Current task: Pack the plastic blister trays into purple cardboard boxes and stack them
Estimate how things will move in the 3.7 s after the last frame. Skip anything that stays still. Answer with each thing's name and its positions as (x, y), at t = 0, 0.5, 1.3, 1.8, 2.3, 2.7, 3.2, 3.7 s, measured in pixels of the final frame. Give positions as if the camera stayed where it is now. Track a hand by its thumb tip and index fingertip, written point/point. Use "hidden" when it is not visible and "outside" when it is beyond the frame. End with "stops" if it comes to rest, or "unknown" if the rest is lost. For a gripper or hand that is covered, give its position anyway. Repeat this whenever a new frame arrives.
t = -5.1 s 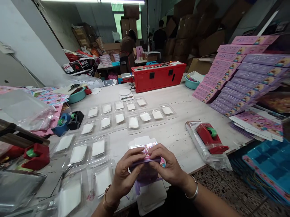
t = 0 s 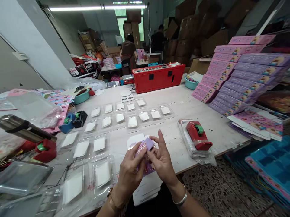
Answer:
purple cardboard box: (146, 156) (144, 150) (145, 159) (188, 128) (227, 136) stops
purple cardboard box: (150, 159) (150, 159) (150, 159) (150, 159) (141, 158) (142, 166) (145, 161) (142, 156)
left hand: (141, 155)/(147, 145) (132, 162)/(109, 148) (141, 163)/(148, 152) (161, 157)/(145, 136) (133, 146)/(130, 147) (128, 151)/(125, 146) (128, 148)/(137, 140) (128, 151)/(128, 145)
right hand: (147, 149)/(158, 129) (147, 151)/(162, 120) (148, 154)/(155, 136) (215, 137)/(208, 131) unknown

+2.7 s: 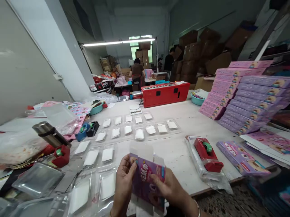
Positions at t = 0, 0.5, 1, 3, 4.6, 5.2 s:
purple cardboard box: (148, 180) (152, 175) (149, 169) (158, 167) (142, 161) (144, 164)
clear blister tray with white sheets: (108, 186) (108, 186) (108, 186) (102, 187) (167, 177) (166, 180)
left hand: (136, 162)/(132, 157) (137, 158)/(144, 152) (135, 162)/(136, 157) (178, 187)/(175, 174) (148, 164)/(150, 160) (155, 174)/(157, 166)
right hand: (150, 175)/(149, 155) (149, 158)/(157, 137) (155, 164)/(156, 156) (96, 206)/(109, 170) (178, 197)/(161, 181) (163, 193)/(160, 174)

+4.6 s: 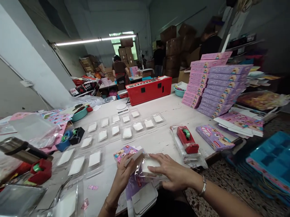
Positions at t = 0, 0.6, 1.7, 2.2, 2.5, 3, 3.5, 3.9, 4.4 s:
purple cardboard box: (129, 158) (132, 160) (128, 162) (132, 163) (132, 165) (131, 165) (131, 170) (128, 169) (130, 164)
clear blister tray with white sheets: (151, 167) (145, 170) (131, 175) (133, 177) (133, 176) (123, 176) (120, 165) (116, 158) hidden
left hand: (134, 159)/(137, 156) (142, 167)/(144, 160) unknown
right hand: (162, 182)/(147, 172) (148, 183)/(144, 166) (129, 186)/(133, 168) (137, 183)/(138, 170) (135, 186)/(137, 170) (135, 181)/(135, 167) (135, 155)/(134, 153) (139, 159)/(135, 154) (138, 166)/(136, 157)

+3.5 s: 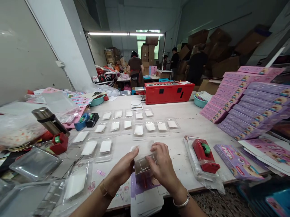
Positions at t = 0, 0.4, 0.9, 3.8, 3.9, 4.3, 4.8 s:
purple cardboard box: (145, 170) (142, 170) (145, 166) hidden (141, 168) (146, 165) (146, 160)
clear blister tray with white sheets: (145, 164) (142, 158) hidden hidden hidden hidden hidden
right hand: (150, 156)/(150, 154) (153, 161)/(151, 155) (153, 169)/(152, 158) (218, 172)/(227, 161) (221, 172)/(232, 162) (150, 160)/(159, 140) (158, 157)/(173, 144)

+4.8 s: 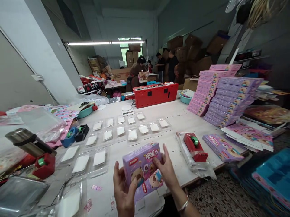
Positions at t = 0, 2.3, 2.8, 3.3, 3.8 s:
purple cardboard box: (143, 163) (224, 144) stops
purple cardboard box: (150, 184) (140, 164) (141, 162) (141, 175) (147, 175)
left hand: (130, 175)/(112, 163) (125, 157)/(123, 160) (126, 154)/(134, 151) (125, 166)/(129, 166) (135, 167)/(125, 155)
right hand: (153, 158)/(166, 143) (151, 167)/(150, 151) (140, 164)/(145, 139) (147, 166)/(146, 158) (149, 168)/(146, 161)

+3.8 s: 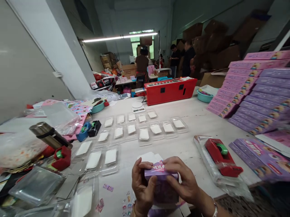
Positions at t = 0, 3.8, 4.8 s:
purple cardboard box: (162, 183) (145, 167) (152, 170)
clear blister tray with white sheets: (179, 124) (176, 192) hidden
left hand: (151, 176)/(139, 160) (152, 172)/(152, 165) (165, 185)/(167, 176)
right hand: (169, 182)/(165, 172) (188, 213)/(171, 195) (160, 207)/(172, 167)

